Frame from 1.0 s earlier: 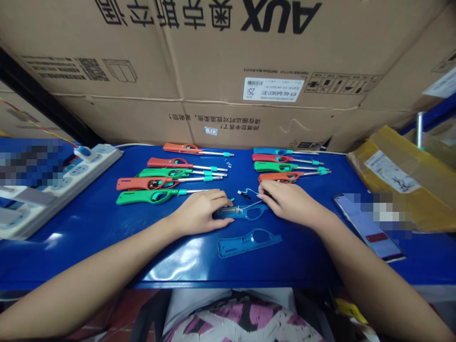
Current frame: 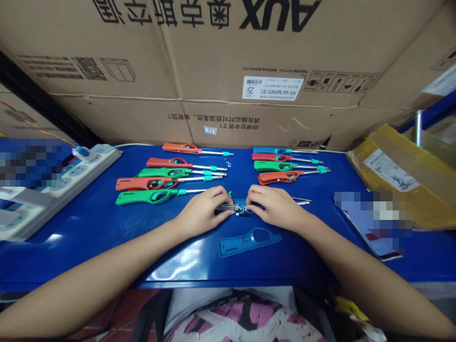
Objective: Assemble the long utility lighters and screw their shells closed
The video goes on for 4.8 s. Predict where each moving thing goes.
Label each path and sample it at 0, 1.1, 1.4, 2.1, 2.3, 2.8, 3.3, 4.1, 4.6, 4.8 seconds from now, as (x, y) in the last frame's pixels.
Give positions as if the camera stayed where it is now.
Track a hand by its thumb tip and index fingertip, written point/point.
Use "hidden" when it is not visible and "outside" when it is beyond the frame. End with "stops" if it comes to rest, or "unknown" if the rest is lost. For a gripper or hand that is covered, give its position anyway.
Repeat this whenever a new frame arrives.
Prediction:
blue lighter shell half: (241, 206) (241, 196) stops
blue lighter shell half: (247, 242) (247, 242) (247, 242) (247, 242) (247, 242) (247, 242) (247, 242) (248, 241) (243, 227) (242, 227)
metal nozzle tube with wires: (294, 202) (293, 204) (293, 204) (292, 203) (292, 204) (296, 206) (295, 209) (295, 214) (295, 215) (293, 209)
clear lighter gas tank: (228, 207) (226, 218) (227, 219) (227, 219) (226, 219) (224, 220) (226, 213) (231, 212) (232, 209) (234, 209)
teal plastic trigger: (230, 194) (230, 194) (228, 194) (229, 196) (240, 210) (240, 216) (248, 209) stops
left hand: (233, 211)/(233, 207) (234, 224)/(228, 216) (231, 207)/(232, 202) (231, 201)/(229, 197) (237, 216)/(239, 210) (232, 222)/(231, 214) (233, 214)/(234, 210) (236, 263)/(231, 232) (229, 238)/(227, 225) (228, 238)/(227, 225)
right hand: (246, 206)/(249, 207) (249, 223)/(255, 220) (256, 209)/(255, 208) (252, 218)/(257, 212) (253, 219)/(258, 215) (243, 222)/(247, 215) (251, 216)/(258, 215) (276, 189)/(271, 183) (292, 217)/(282, 211) (291, 213)/(285, 211)

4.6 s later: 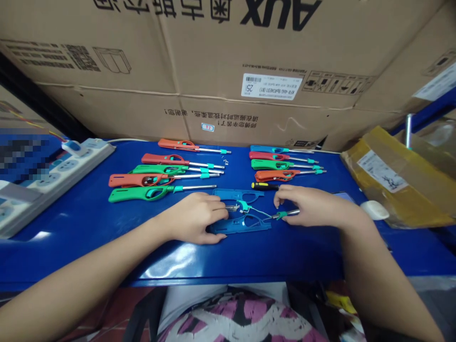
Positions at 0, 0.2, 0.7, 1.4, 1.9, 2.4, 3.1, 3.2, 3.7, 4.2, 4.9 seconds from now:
metal nozzle tube with wires: (291, 213) (289, 207) (286, 211) (281, 215) (278, 212) (277, 212) (259, 213) (255, 213) (250, 211) (253, 210) (256, 211)
teal nozzle collar: (281, 215) (280, 207) (280, 212) (276, 215) (272, 212) (270, 213) (255, 213) (252, 213) (257, 211) (268, 212) (278, 211)
left hand: (226, 236)/(224, 223) (224, 235)/(224, 223) (225, 234)/(225, 219) (225, 230)/(225, 217) (234, 221)/(239, 212) (233, 218)/(239, 213) (240, 221)/(245, 208) (240, 219)/(245, 210) (239, 216)/(241, 208) (235, 210)/(238, 207) (237, 214)/(241, 211)
right hand: (288, 215)/(278, 209) (287, 211)/(282, 209) (283, 216)/(281, 212) (279, 219)/(277, 216) (272, 218)/(272, 214) (275, 217)/(270, 214) (254, 218)/(248, 212) (251, 220)/(244, 210) (255, 218)/(248, 202) (267, 216)/(259, 210) (279, 215)/(273, 216)

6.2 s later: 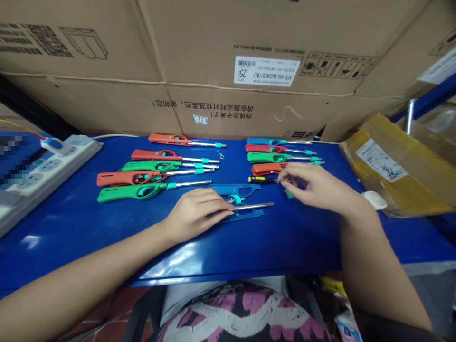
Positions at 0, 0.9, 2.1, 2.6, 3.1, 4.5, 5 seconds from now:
metal nozzle tube with wires: (252, 206) (271, 208) (272, 211) (274, 210) (273, 208) (271, 211) hidden
left hand: (231, 216)/(235, 211) (219, 206)/(225, 203) (227, 215)/(236, 208) (229, 215)/(237, 207) (229, 215)/(238, 207) (230, 215)/(235, 209) (226, 214)/(236, 210)
right hand: (284, 186)/(279, 186) (264, 212)/(269, 211) (267, 214)/(268, 214) (269, 214)/(268, 214) (268, 211)/(269, 213) (253, 218)/(252, 218) (251, 222)/(256, 223)

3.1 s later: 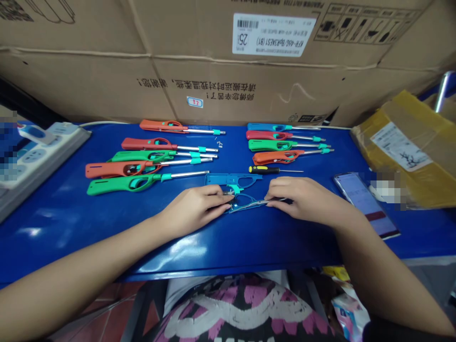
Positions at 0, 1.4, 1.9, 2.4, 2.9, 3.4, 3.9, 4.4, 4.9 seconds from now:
metal nozzle tube with wires: (275, 200) (273, 203) hidden hidden hidden (297, 203) (297, 203) (284, 202) (271, 201)
left hand: (228, 208)/(237, 199) (228, 209)/(234, 202) (225, 207)/(235, 202) (230, 218)/(238, 199) (225, 213)/(229, 200) stops
right hand: (270, 203)/(271, 205) (253, 211)/(252, 211) (251, 215)/(257, 216) (252, 215)/(239, 199) (253, 212)/(237, 199) (248, 209)/(235, 194) (249, 191)/(243, 190) (257, 200)/(255, 201) (261, 206)/(258, 204)

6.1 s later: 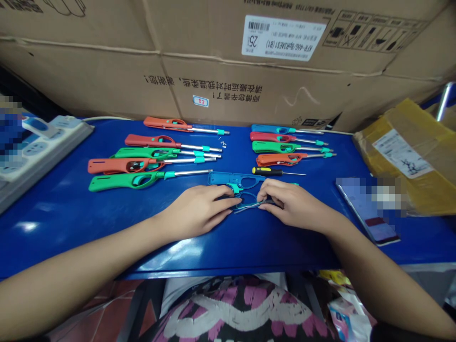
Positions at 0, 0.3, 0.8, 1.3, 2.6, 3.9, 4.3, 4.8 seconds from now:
blue lighter shell half: (240, 203) (240, 203) (240, 205) (239, 207) (233, 216) (233, 216) (233, 216) (238, 214)
metal nozzle tube with wires: (273, 201) (273, 202) (300, 204) (300, 204) (300, 204) (300, 204) (291, 207) (282, 210)
teal plastic trigger: (236, 188) (236, 188) (236, 188) (233, 189) (240, 192) (238, 200) (251, 205) (255, 208)
left hand: (230, 210)/(243, 203) (231, 211)/(242, 202) (232, 213)/(240, 203) (231, 217)/(239, 207) (224, 197)/(230, 194) (231, 205)/(233, 204) (239, 222)/(237, 208) (235, 214)/(237, 210)
right hand: (261, 205)/(260, 204) (259, 210)/(255, 209) (257, 199)/(252, 198) (241, 193)/(241, 190) (245, 196)/(246, 199) (247, 203)/(243, 201) (260, 211)/(260, 215) (267, 211)/(269, 218)

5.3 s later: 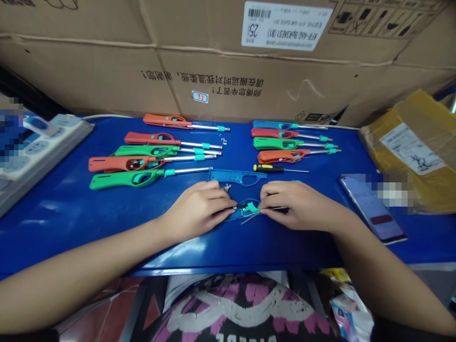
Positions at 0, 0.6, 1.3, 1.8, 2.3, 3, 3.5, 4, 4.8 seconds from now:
blue lighter shell half: (237, 212) (238, 211) (237, 211) (238, 211) (239, 209) (240, 203) stops
metal nozzle tube with wires: (280, 209) (279, 208) (278, 210) (277, 210) (276, 205) (277, 201) stops
teal plastic trigger: (252, 208) (248, 207) (246, 206) (247, 209) (246, 207) (241, 203) stops
left hand: (235, 211)/(238, 206) (234, 210)/(238, 206) (233, 208)/(242, 203) (229, 210)/(249, 206) (233, 218)/(245, 204) (226, 211)/(241, 199) (226, 210)/(241, 200) (227, 210)/(241, 199) (231, 210)/(242, 199)
right hand: (266, 210)/(266, 217) (261, 210)/(261, 216) (261, 209)/(259, 215) (260, 210)/(260, 215) (253, 206)/(256, 206) (267, 205)/(268, 204) (263, 202)/(260, 202) (262, 202)/(262, 204) (263, 203)/(263, 207)

